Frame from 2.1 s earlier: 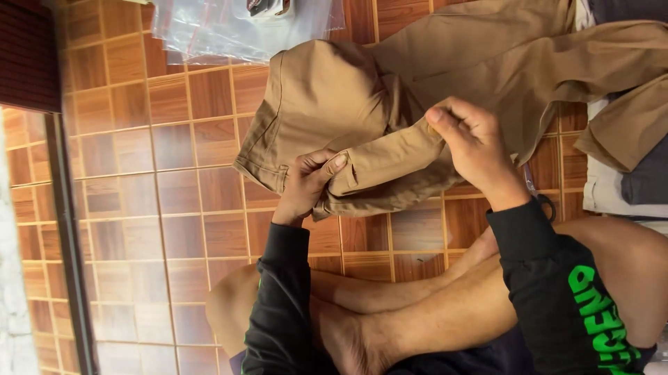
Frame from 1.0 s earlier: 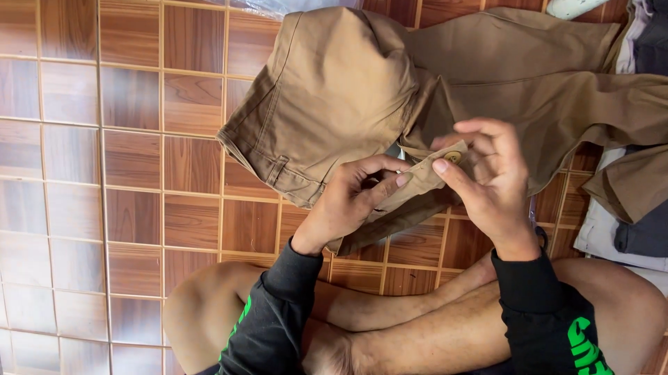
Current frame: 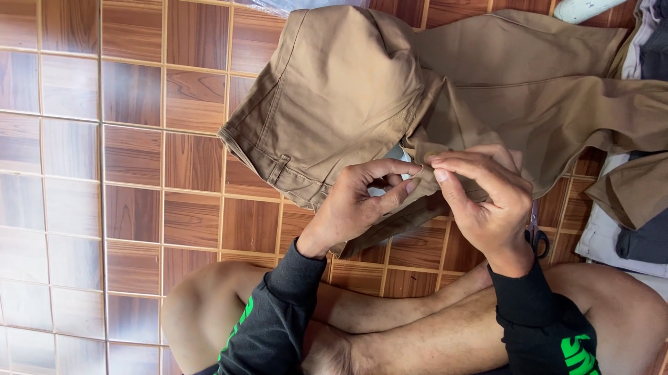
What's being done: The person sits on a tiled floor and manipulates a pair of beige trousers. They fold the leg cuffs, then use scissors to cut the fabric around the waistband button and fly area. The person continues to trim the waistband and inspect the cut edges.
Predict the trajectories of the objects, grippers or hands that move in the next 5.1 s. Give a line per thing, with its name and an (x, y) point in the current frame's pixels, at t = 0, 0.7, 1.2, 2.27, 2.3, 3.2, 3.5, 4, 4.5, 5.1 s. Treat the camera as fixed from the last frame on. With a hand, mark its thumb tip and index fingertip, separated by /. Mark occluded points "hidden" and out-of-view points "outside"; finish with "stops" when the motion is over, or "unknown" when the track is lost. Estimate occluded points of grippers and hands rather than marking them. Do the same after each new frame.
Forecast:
beige trousers: (433, 109) (433, 110) (458, 116) (464, 126) (464, 126) (461, 132) (459, 132) (452, 127) stops
left hand: (410, 191)/(418, 174) (406, 190)/(418, 171) (371, 169)/(374, 179) (368, 188)/(355, 152) (369, 188)/(355, 154) (372, 203)/(365, 161) (368, 196)/(362, 159) (381, 187)/(385, 180) (385, 186)/(383, 186) (384, 187)/(376, 194)
right hand: (439, 167)/(440, 163) (438, 178)/(446, 136) (576, 137)/(578, 146) (655, 128)/(642, 119) (636, 126)/(630, 120) (647, 118)/(634, 113) (648, 117)/(634, 110) (624, 113)/(617, 115) (413, 205)/(425, 193) (410, 193)/(411, 193)

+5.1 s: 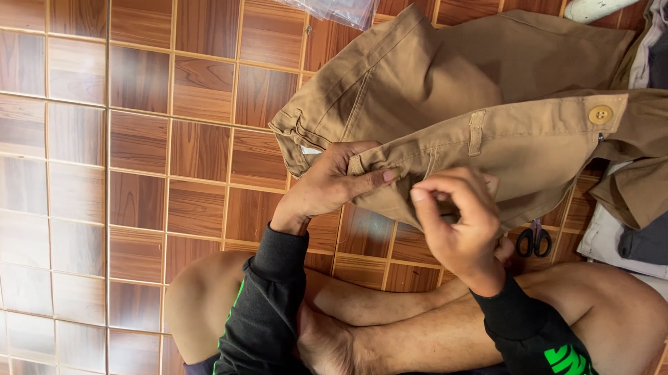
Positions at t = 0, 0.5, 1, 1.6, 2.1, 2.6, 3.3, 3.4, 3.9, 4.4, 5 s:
beige trousers: (459, 120) (463, 119) (475, 113) (467, 116) stops
left hand: (390, 179)/(382, 186) (380, 181)/(387, 171) (371, 180)/(380, 152) (443, 209)/(425, 133) (416, 196)/(424, 180) (410, 188)/(415, 185) (412, 187)/(412, 189) (412, 187)/(410, 191) (408, 187)/(417, 185) (412, 192)/(411, 191) (418, 190)/(414, 195)
right hand: (416, 185)/(417, 186) (347, 269)/(335, 260) (604, 127)/(594, 104) (569, 163)/(545, 168) (567, 132)/(557, 131) (560, 128)/(548, 126) (554, 129)/(542, 130) (552, 130)/(539, 131) (555, 129)/(542, 128) (550, 131)/(535, 132) (514, 155)/(515, 138)

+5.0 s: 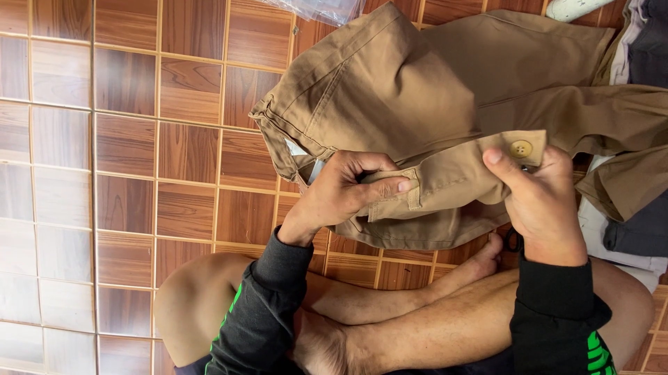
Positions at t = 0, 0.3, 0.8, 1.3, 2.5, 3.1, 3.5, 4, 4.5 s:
beige trousers: (449, 118) (450, 118) (452, 118) (454, 118) (455, 118) (456, 118) (454, 107) (459, 112) (460, 108)
left hand: (406, 189)/(402, 194) (403, 212)/(399, 176) (386, 197)/(378, 174) (358, 149)/(359, 136) (376, 186)/(374, 166) (369, 190)/(345, 170) (373, 198)/(375, 178) (394, 203)/(390, 190) (413, 184)/(418, 175)
right hand: (496, 156)/(496, 141) (528, 138)/(532, 140) (605, 120)/(600, 124) (616, 120)/(615, 121) (445, 187)/(475, 110) (502, 178)/(497, 115) (427, 194)/(442, 126) (410, 195)/(416, 154) (433, 172)/(437, 160)

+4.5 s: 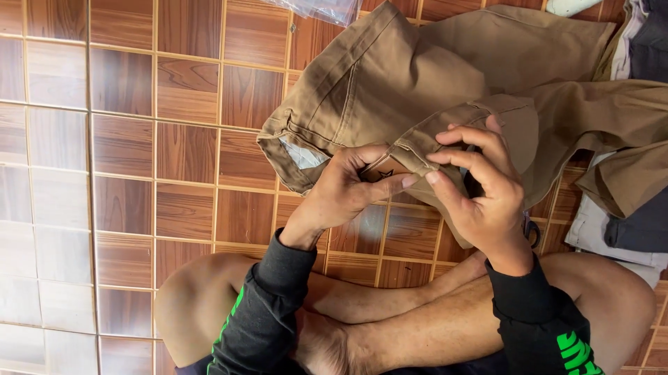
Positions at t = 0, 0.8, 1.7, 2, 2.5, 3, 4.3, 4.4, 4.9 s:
left hand: (408, 187)/(413, 177) (408, 187)/(407, 183) (414, 181)/(410, 182) (407, 170)/(396, 146) (410, 161)/(417, 156) (410, 165)/(414, 156) (333, 129)/(330, 116) (357, 168)/(357, 125) (371, 186)/(372, 164)
right hand: (428, 174)/(431, 162) (429, 181)/(430, 169) (434, 172)/(431, 158) (422, 166)/(428, 157) (429, 155)/(428, 152) (419, 158)/(424, 152) (449, 155)/(462, 148) (461, 151)/(474, 145) (511, 144)/(528, 146)

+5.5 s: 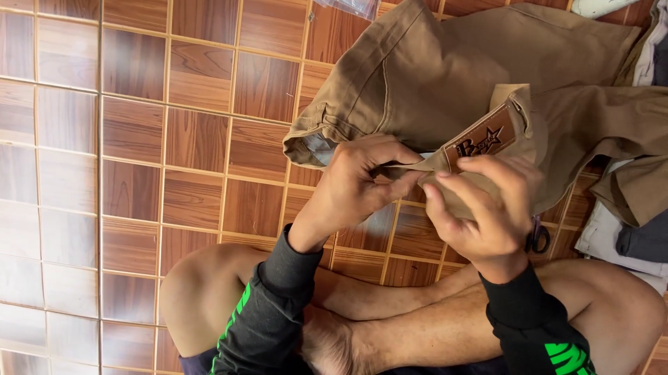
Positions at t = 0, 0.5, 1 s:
left hand: (413, 179)/(417, 166) (414, 181)/(432, 164) (411, 181)/(432, 163)
right hand: (437, 177)/(448, 173) (433, 162)/(433, 167) (431, 165)/(427, 164)

